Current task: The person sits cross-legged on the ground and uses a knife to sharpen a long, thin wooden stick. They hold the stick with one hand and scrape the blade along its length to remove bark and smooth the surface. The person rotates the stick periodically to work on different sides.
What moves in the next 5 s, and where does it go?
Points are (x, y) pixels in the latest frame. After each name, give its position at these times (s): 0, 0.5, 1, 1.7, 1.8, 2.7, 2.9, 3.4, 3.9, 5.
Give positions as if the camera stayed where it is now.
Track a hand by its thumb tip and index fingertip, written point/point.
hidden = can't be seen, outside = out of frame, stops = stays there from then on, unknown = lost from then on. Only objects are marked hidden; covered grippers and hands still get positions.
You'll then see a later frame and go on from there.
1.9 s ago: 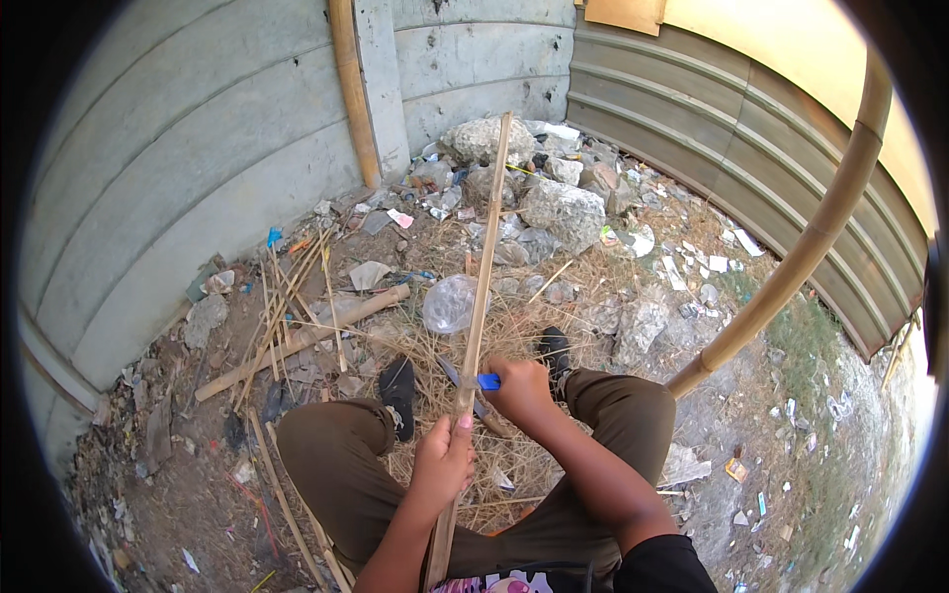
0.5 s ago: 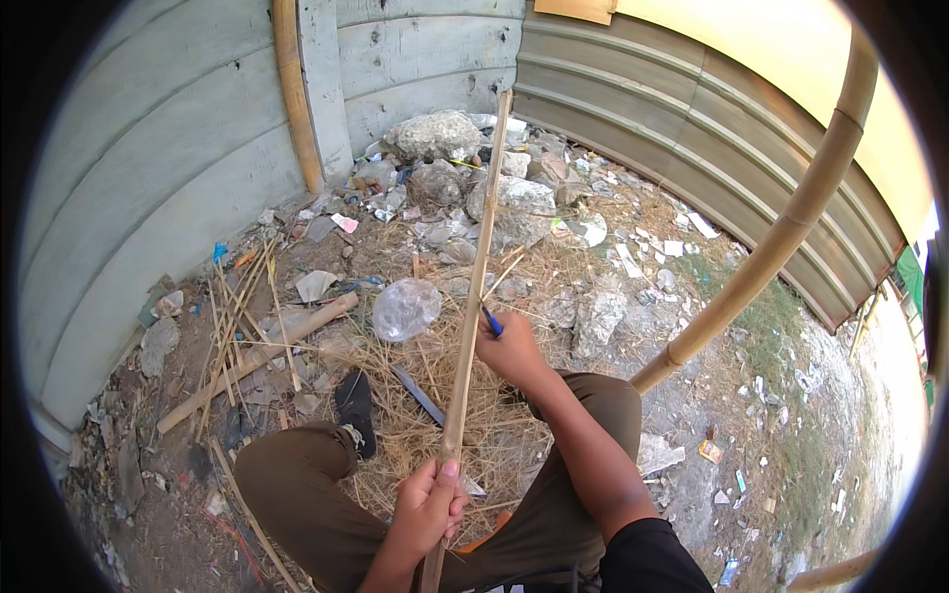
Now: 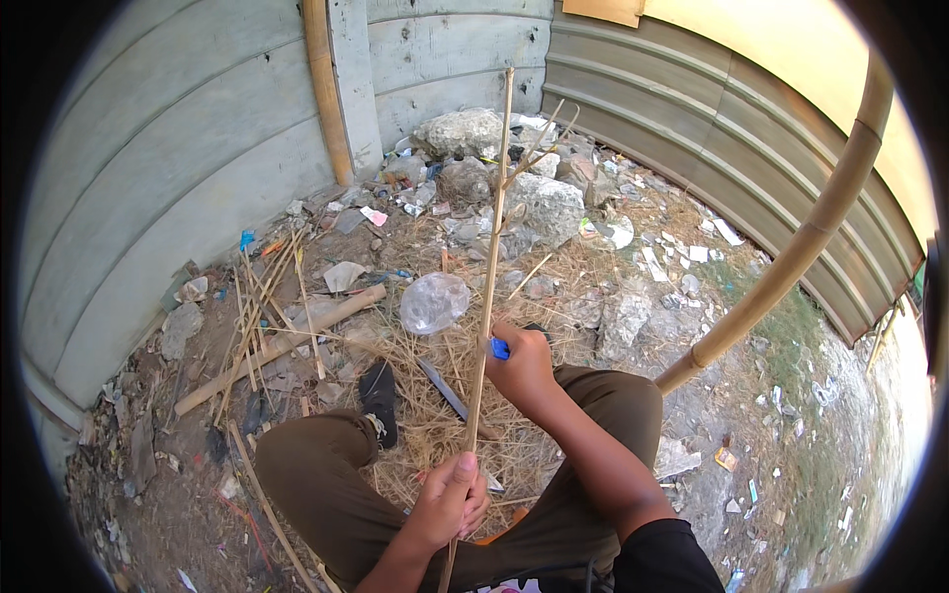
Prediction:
long thin bamboo stick: (485, 329) (533, 355) (462, 346) (416, 344) (415, 344) (453, 336) (456, 329) (443, 324) (440, 338) (441, 341)
blue-handled utility knife: (500, 348) (566, 279) (481, 359) (443, 411) (442, 410) (473, 382) (474, 398) (463, 420) (461, 409) (467, 366)
left hand: (463, 455)/(473, 487) (501, 468)/(496, 496) (457, 443)/(462, 463) (430, 441)/(438, 457) (429, 440)/(438, 455) (450, 455)/(462, 472) (450, 454)/(463, 474) (438, 450)/(455, 473) (444, 449)/(454, 477) (448, 449)/(456, 471)
right hand: (483, 340)/(495, 344) (560, 291)/(567, 302) (477, 362)/(491, 365) (439, 396)/(453, 399) (439, 394)/(452, 396) (462, 377)/(470, 383) (462, 382)/(474, 387) (452, 400)/(469, 403) (456, 382)/(473, 392) (466, 365)/(477, 371)

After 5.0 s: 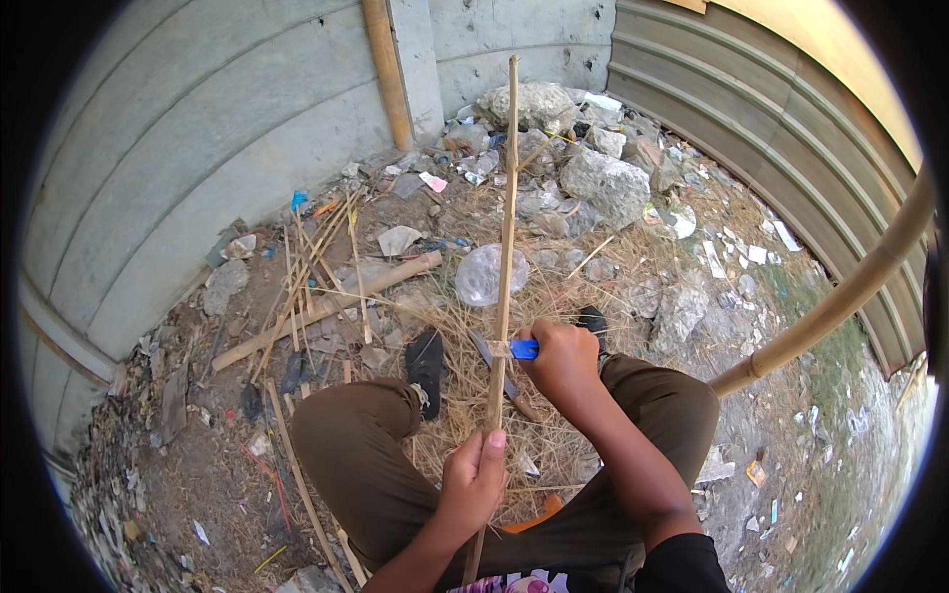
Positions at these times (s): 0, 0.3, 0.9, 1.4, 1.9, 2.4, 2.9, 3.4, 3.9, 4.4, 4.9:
long thin bamboo stick: (501, 322) (497, 311) (488, 329) (506, 330) (487, 314) (499, 328) (483, 333) (524, 336) (531, 324) (562, 318) (568, 308)
blue-handled utility knife: (523, 350) (513, 396) (507, 399) (525, 350) (492, 411) (513, 384) (502, 390) (549, 317) (546, 346) (585, 289) (604, 229)
left hand: (496, 437)/(500, 460) (489, 434)/(498, 453) (492, 436)/(488, 451) (502, 434)/(497, 455) (489, 425)/(493, 440) (498, 434)/(496, 452) (490, 438)/(476, 456) (517, 445)/(501, 461) (515, 449)/(512, 461) (536, 456)/(522, 472) (540, 454)/(523, 472)
right hand: (523, 348)/(534, 355) (494, 416)/(514, 421) (499, 380)/(519, 392) (517, 354)/(530, 359) (494, 412)/(502, 398) (507, 388)/(520, 385) (500, 382)/(515, 384) (539, 329)/(549, 339) (542, 329)/(556, 340) (580, 288)/(587, 292) (591, 226)/(606, 240)

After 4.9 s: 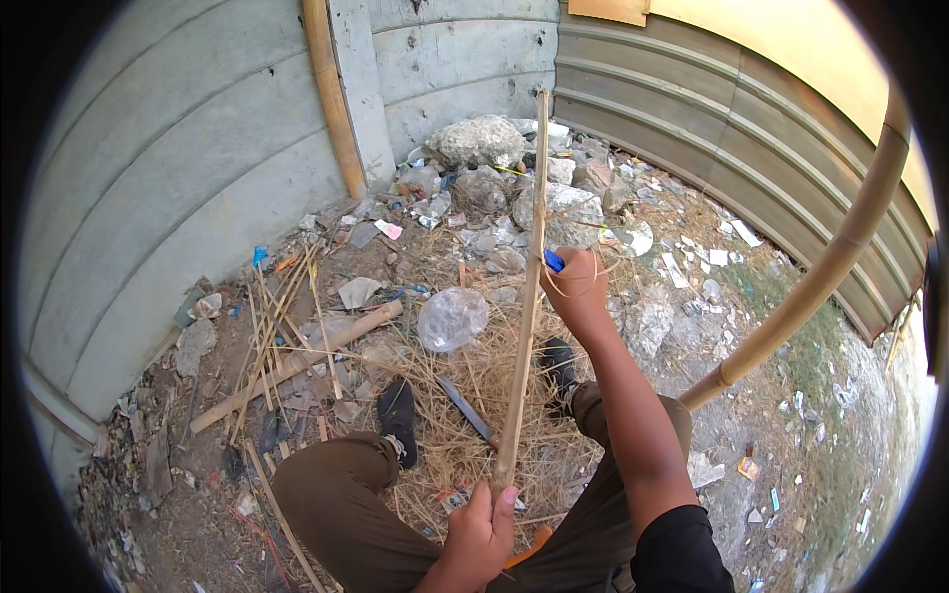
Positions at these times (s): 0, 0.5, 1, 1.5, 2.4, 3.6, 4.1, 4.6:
long thin bamboo stick: (523, 347) (525, 346) (529, 350) (483, 359) (544, 370) (516, 374) (547, 361) (494, 371)
blue-handled utility knife: (553, 261) (551, 294) (568, 255) (490, 438) (578, 259) (539, 359) (589, 254) (505, 459)
left hand: (514, 492)/(501, 510) (512, 497)/(504, 512) (508, 494)/(509, 512) (472, 479)/(484, 508) (522, 495)/(513, 514) (505, 501)/(501, 510) (520, 505)/(519, 513) (486, 486)/(492, 500)
right hand: (540, 260)/(557, 272) (548, 294)/(560, 300) (549, 291)/(572, 293) (474, 433)/(487, 435) (586, 275)/(593, 277) (536, 356)/(546, 360) (571, 285)/(593, 288) (488, 447)/(500, 449)

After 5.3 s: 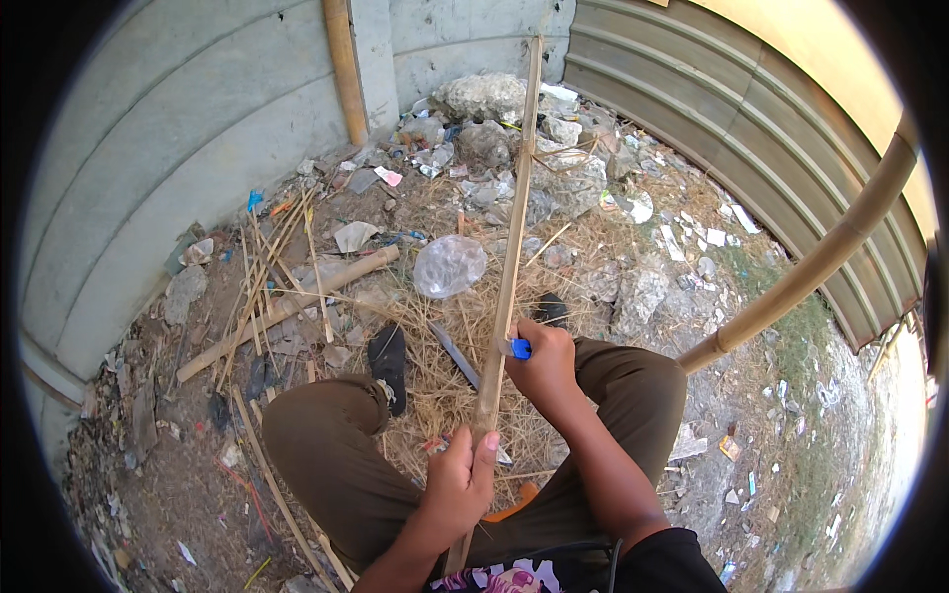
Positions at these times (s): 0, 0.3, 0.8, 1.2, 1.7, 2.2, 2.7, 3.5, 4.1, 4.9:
long thin bamboo stick: (504, 308) (501, 308) (501, 301) (568, 294) (541, 291) (518, 286) (517, 298) (523, 278) (489, 312) (490, 302)
blue-handled utility knife: (519, 348) (509, 384) (523, 322) (626, 228) (565, 320) (557, 341) (545, 279) (565, 184) (501, 368) (509, 303)
left hand: (493, 438)/(489, 450) (491, 437)/(490, 455) (493, 444)/(490, 459) (528, 454)/(515, 468) (517, 451)/(498, 461) (500, 444)/(484, 462) (499, 443)/(485, 457) (499, 444)/(489, 459) (478, 431)/(483, 462) (484, 434)/(487, 465)
right hand: (507, 337)/(518, 343) (494, 366)/(507, 374) (516, 319)/(527, 325) (615, 231)/(618, 249) (564, 307)/(571, 314) (538, 331)/(549, 332) (542, 276)/(553, 282) (544, 220)/(572, 222) (496, 342)/(503, 365) (522, 274)/(530, 297)

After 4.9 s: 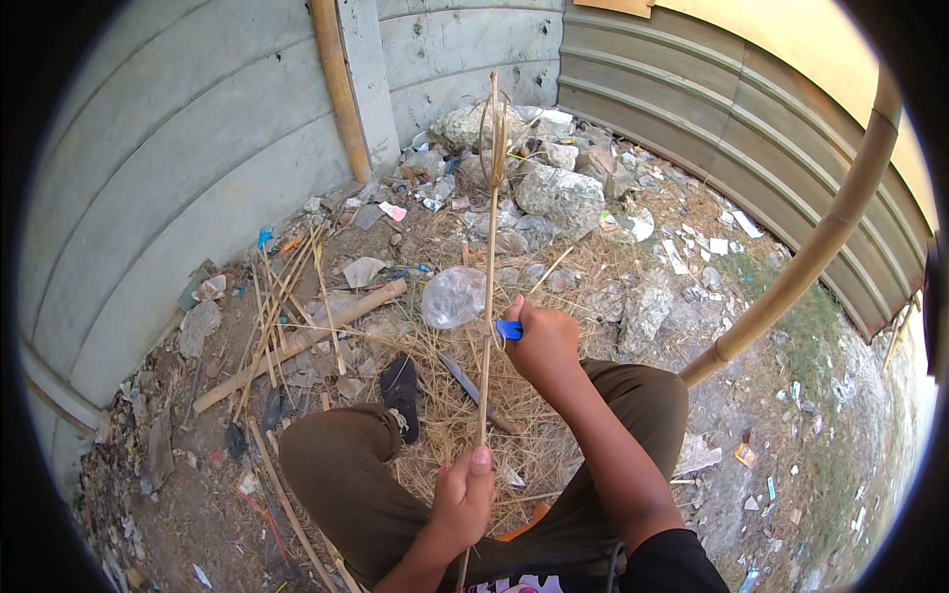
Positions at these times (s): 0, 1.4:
long thin bamboo stick: (488, 329) (493, 349)
blue-handled utility knife: (509, 329) (505, 412)
right hand: (519, 300)/(529, 322) (501, 387)/(514, 401)

